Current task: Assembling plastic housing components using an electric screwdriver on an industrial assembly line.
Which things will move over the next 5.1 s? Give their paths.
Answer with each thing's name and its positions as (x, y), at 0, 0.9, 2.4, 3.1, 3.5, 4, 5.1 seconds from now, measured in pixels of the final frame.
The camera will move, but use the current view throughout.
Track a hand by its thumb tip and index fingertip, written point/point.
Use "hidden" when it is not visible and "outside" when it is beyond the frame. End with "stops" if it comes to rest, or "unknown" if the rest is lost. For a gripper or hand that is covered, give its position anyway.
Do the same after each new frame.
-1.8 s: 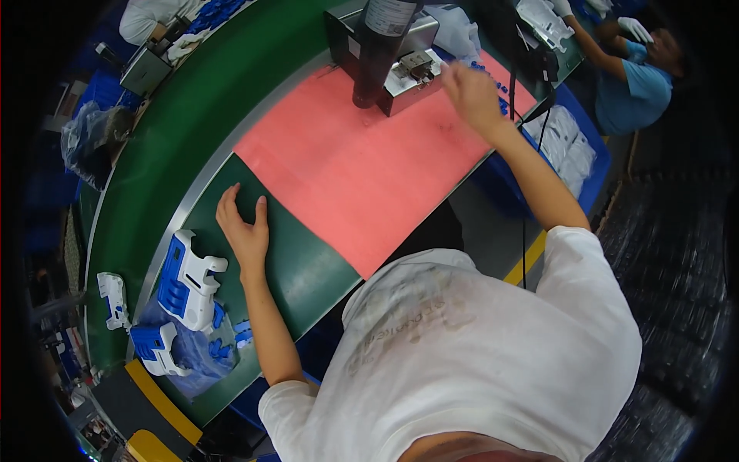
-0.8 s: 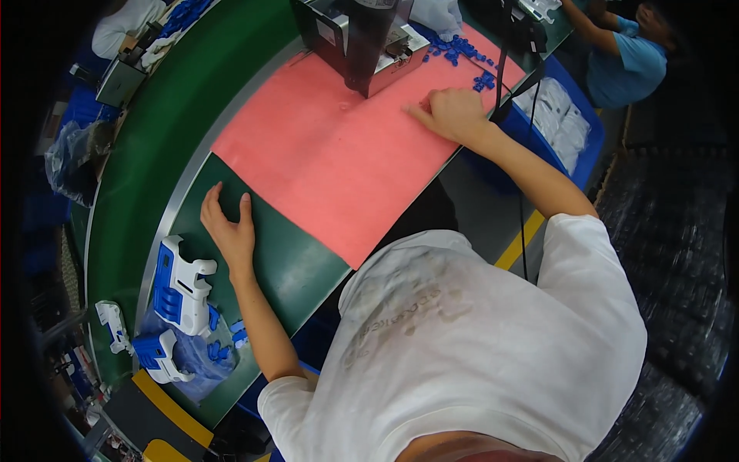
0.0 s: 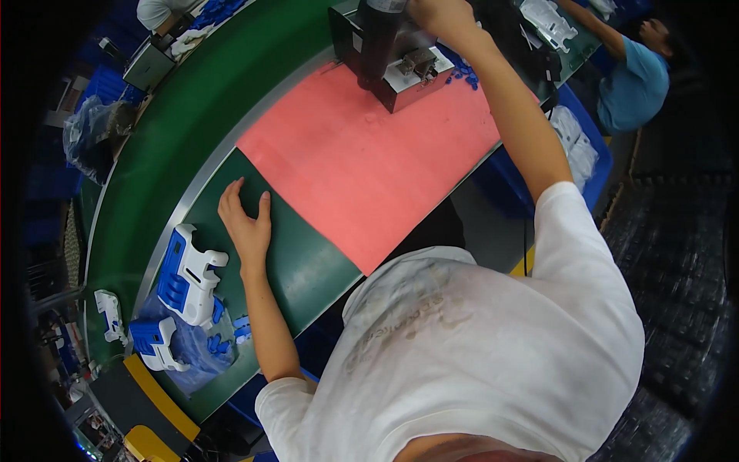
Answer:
white and blue plastic housing shell: (189, 277) (189, 277) (175, 304) (147, 297) (300, 186) (303, 200) (303, 200)
small blue plastic insert: hidden hidden hidden hidden hidden (234, 340) (308, 206)
left hand: (265, 194)/(243, 178) (253, 202)/(230, 188) (194, 272)/(153, 268) (150, 304)/(107, 268) (303, 231)/(247, 210) (244, 351)/(221, 347) (300, 237)/(275, 224)
right hand: outside/(426, 5) (438, 130)/(451, 129) (432, 14)/outside (455, 92)/(454, 80) (437, 82)/(444, 74) (340, 179)/(324, 181) (304, 197)/(296, 187)

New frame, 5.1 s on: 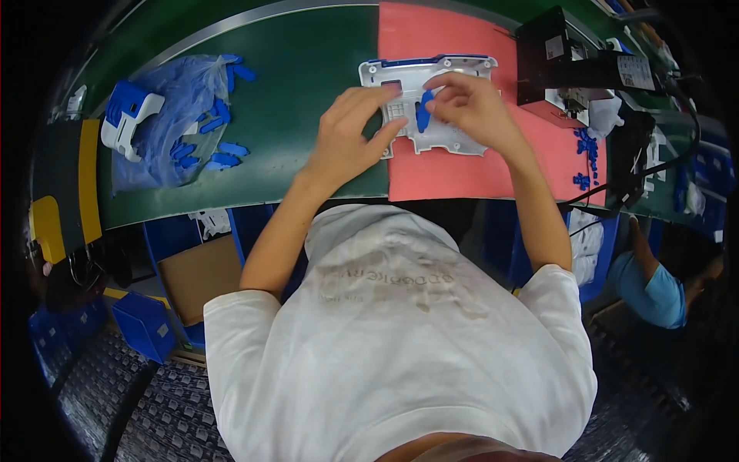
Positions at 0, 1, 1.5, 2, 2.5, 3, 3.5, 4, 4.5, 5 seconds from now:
white and blue plastic housing shell: (430, 104) (434, 92) (440, 91) (438, 99) (440, 101) (440, 100) (447, 96) (442, 89) (440, 90) (445, 94)
black electric screwdriver: (606, 73) (657, 147) (624, 122) (546, 61) (515, 45) (499, 44) (617, 131) (642, 150) (623, 130) (581, 101)
left hand: (406, 125)/(400, 95) (396, 136)/(418, 118) (401, 128)/(422, 112) (409, 133)/(427, 115) (414, 136)/(428, 117) (413, 134)/(431, 115) (411, 136)/(428, 117) (405, 130)/(423, 110) (403, 129)/(422, 110) (409, 131)/(428, 112)
right hand: (432, 102)/(429, 89) (654, 118)/(670, 129) (599, 89)/(604, 98) (488, 45)/(528, 20) (458, 38)/(494, 12) (435, 41)/(467, 20) (585, 85)/(622, 93) (629, 117)/(655, 130) (606, 96)/(631, 105) (541, 67)/(577, 59)

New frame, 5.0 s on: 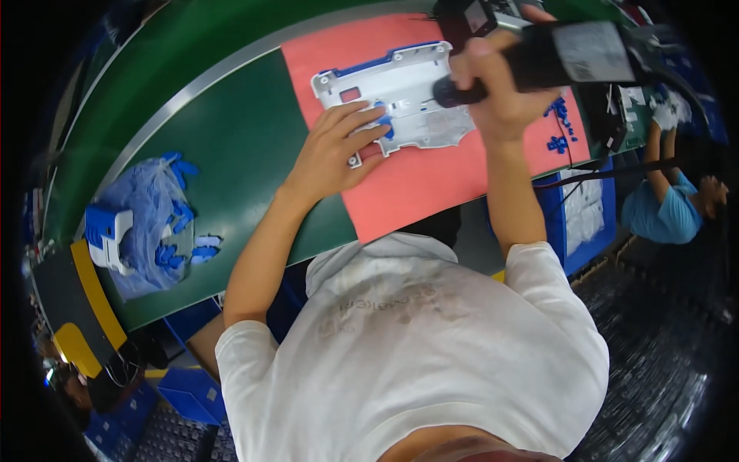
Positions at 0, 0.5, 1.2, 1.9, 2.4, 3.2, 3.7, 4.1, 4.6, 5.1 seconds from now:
black electric screwdriver: (543, 61) (476, 54) (476, 60) (468, 60) (462, 70) (607, 75) (600, 64) (492, 56) (437, 50) (440, 69)
left hand: (372, 154)/(384, 129) (376, 156)/(385, 131) (379, 156)/(385, 132) (380, 156)/(386, 132) (380, 155)/(386, 130) (369, 153)/(382, 128) (370, 155)/(380, 130) (378, 156)/(382, 111) (380, 156)/(377, 117) (380, 156)/(379, 119)
right hand: (483, 39)/(520, 13) (407, 61)/(437, 16) (407, 69)/(437, 22) (401, 71)/(430, 25) (384, 87)/(405, 62) (563, 50)/(589, 41) (561, 44)/(592, 33) (424, 60)/(455, 11) (374, 64)/(399, 24) (367, 85)/(388, 52)

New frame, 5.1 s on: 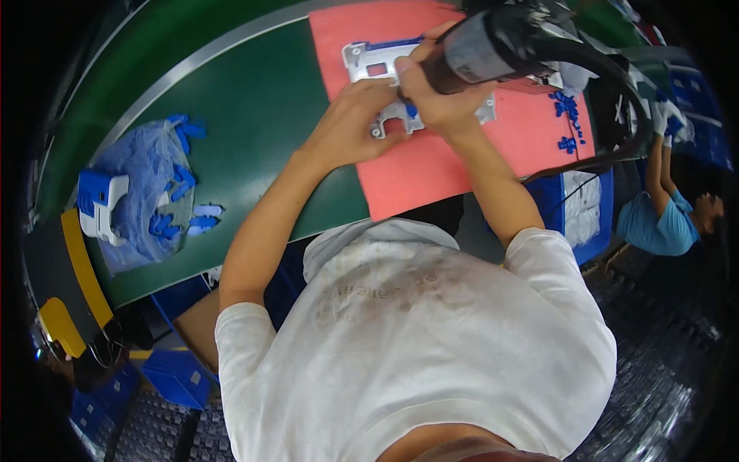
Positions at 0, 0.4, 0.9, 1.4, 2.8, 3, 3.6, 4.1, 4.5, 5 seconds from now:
white and blue plastic housing shell: (413, 85) (462, 78) (466, 75) (439, 76) (405, 86) (405, 87) (434, 70) outside outside outside
white and blue plastic housing shell: hidden outside outside outside outside outside outside outside (194, 4) (151, 19)
black electric screwdriver: (476, 54) (637, 93) (622, 85) (613, 84) (507, 73) (504, 96) (628, 143) (570, 94) (539, 53) (539, 53)
small blue plastic insert: (410, 107) (423, 101) (427, 98) (414, 100) (405, 98) (403, 99) (398, 41) outside outside outside
left hand: (398, 135)/(401, 98) (400, 137)/(407, 98) (401, 135)/(406, 98) (400, 134)/(409, 96) (402, 135)/(409, 112) (401, 135)/(406, 111) (386, 83)/(373, 76) outside outside unknown
right hand: (401, 60)/(428, 31) (614, 58)/(644, 64) (589, 56)/(608, 51) (589, 66)/(620, 56) (432, 75)/(463, 40) (424, 91)/(457, 61) (630, 123)/(658, 100) (509, 93)/(543, 72) (512, 119)/(520, 103) (491, 100)/(496, 98)

